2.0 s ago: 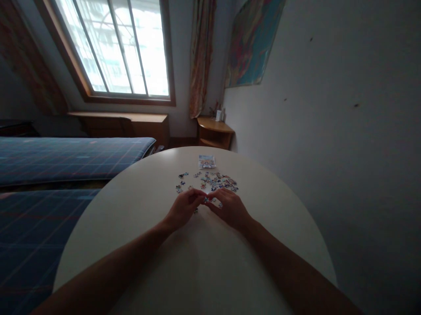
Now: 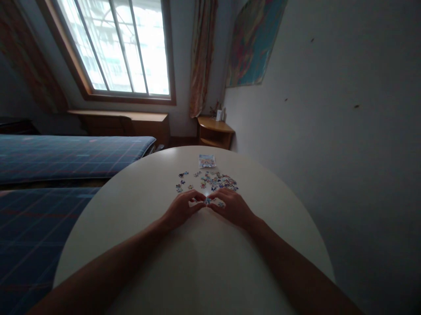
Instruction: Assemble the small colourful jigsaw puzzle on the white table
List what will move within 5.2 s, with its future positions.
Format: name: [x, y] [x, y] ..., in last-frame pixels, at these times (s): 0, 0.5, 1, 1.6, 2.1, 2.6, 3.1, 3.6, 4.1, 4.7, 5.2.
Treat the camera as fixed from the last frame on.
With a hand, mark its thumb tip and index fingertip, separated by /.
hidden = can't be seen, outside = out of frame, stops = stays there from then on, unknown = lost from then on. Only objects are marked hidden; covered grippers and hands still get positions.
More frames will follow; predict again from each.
left hand: [204, 203]/[205, 201] [203, 202]/[204, 200] [202, 206]/[208, 200] [196, 203]/[203, 195] [195, 203]/[203, 194] [195, 204]/[203, 197] [196, 203]/[202, 198] [197, 203]/[203, 198] [198, 203]/[203, 198] [198, 204]/[205, 201] [200, 208]/[206, 205]

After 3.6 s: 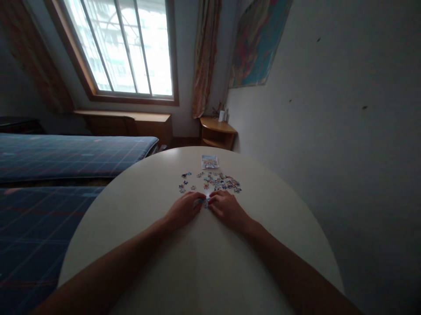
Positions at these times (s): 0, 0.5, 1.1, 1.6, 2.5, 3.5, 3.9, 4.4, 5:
right hand: [210, 206]/[208, 205] [210, 204]/[208, 203] [209, 204]/[208, 202] [210, 205]/[207, 204] [239, 192]/[236, 187] [224, 197]/[222, 189] [227, 197]/[222, 193] [229, 195]/[228, 184] [223, 190]/[221, 182]

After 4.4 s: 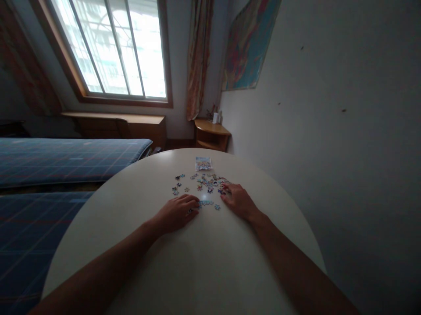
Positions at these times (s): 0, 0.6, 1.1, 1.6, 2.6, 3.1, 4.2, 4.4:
pale blue edge puzzle piece: hidden hidden hidden [195, 177] [214, 195] [215, 196] stops
right hand: [222, 196]/[221, 185] [216, 191]/[214, 184] [197, 180]/[201, 181] [196, 184]/[195, 182] [216, 198]/[213, 196] [216, 199]/[214, 195] [217, 198]/[214, 195] [219, 198]/[216, 197]

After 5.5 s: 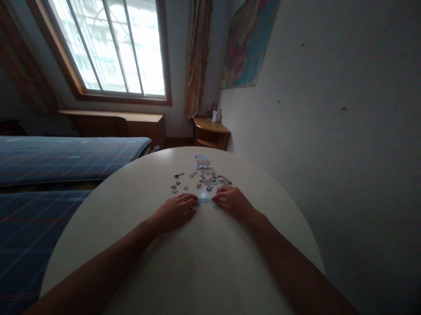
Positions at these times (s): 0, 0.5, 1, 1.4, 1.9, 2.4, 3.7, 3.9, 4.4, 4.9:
right hand: [215, 201]/[212, 201] [216, 201]/[212, 201] [217, 210]/[214, 208] [215, 212]/[215, 207] [215, 212]/[214, 210] [212, 206]/[212, 204] [211, 206]/[208, 203] [211, 206]/[207, 204] [211, 206]/[207, 201] [211, 207]/[208, 206]

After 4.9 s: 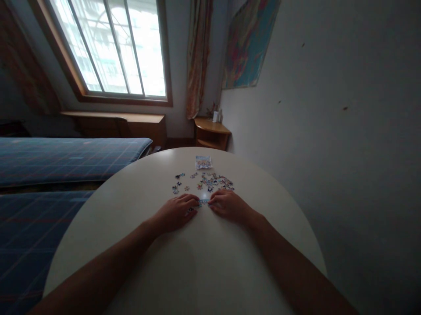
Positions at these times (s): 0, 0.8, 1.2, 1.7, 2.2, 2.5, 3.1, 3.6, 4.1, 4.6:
left hand: [195, 211]/[199, 207] [180, 194]/[181, 189] [176, 191]/[178, 188] [187, 187]/[187, 178] [183, 177]/[184, 175] [192, 180]/[194, 177] [194, 182]/[197, 181] [201, 185]/[202, 186] [202, 188]/[204, 188] [196, 184]/[198, 183]
right hand: [212, 208]/[208, 206] [213, 207]/[208, 205] [212, 207]/[208, 204] [212, 207]/[208, 204] [212, 207]/[208, 204] [212, 207]/[208, 204] [208, 208]/[206, 196] [209, 204]/[208, 191] [209, 202]/[208, 187] [212, 199]/[210, 192]

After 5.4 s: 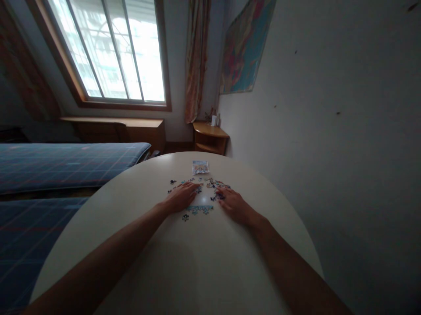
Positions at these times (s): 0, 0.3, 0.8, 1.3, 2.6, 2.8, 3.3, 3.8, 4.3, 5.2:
blue-green puzzle piece: hidden hidden hidden hidden [203, 223] [203, 224] [200, 222] [196, 214] [196, 213] hidden
left hand: [195, 193]/[201, 185] [195, 193]/[199, 188] [189, 191]/[191, 191] [187, 197]/[190, 196] [186, 220]/[195, 213] [186, 220]/[195, 214] [187, 224]/[192, 222] [186, 219]/[194, 216] stops
right hand: [219, 201]/[215, 190] [219, 202]/[215, 186] [222, 200]/[219, 201] [220, 202]/[213, 197] [205, 227]/[206, 222] [209, 228]/[210, 220] [204, 224]/[203, 223] [198, 215]/[199, 217] [196, 216]/[199, 217] [216, 199]/[212, 197]

